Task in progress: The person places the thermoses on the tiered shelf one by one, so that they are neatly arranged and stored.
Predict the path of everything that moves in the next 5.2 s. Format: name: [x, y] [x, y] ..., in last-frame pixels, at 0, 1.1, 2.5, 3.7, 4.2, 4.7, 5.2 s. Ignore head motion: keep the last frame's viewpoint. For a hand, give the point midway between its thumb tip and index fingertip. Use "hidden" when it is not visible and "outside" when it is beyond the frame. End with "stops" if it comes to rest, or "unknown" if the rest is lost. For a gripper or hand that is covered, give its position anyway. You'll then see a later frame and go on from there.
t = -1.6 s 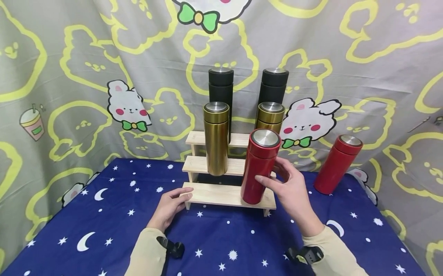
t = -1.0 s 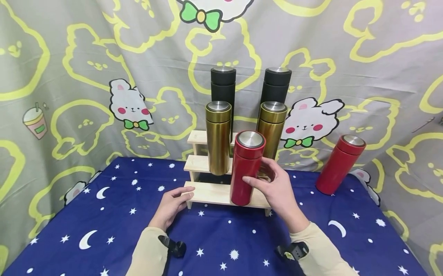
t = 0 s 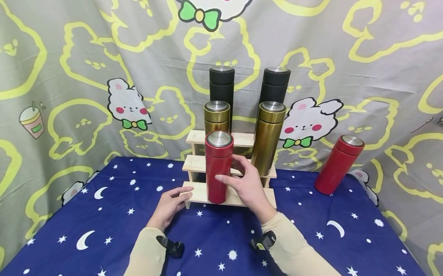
right hand: [222, 167] [217, 170] [250, 181] [295, 179] [316, 177] [332, 176] [347, 178]

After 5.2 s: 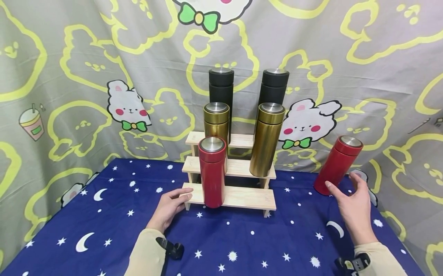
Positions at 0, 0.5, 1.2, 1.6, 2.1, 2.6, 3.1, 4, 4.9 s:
red thermos with silver top: [338, 166] [338, 166] [338, 165] [338, 165] [338, 166] [337, 168] [332, 169] [319, 170] [309, 176]
right hand: [345, 178] [349, 173] [340, 169] [340, 168] [338, 169] [336, 170] [331, 171] [321, 172] [310, 179]

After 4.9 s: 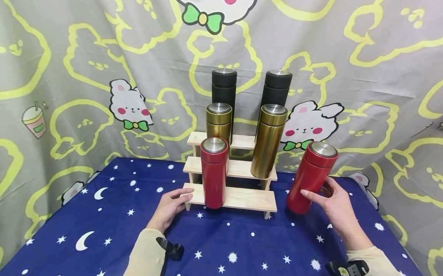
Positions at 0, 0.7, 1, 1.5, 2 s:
red thermos with silver top: [311, 178] [297, 181] [289, 178] [274, 175] [271, 175]
right hand: [311, 181] [296, 184] [288, 183] [274, 180] [270, 181]

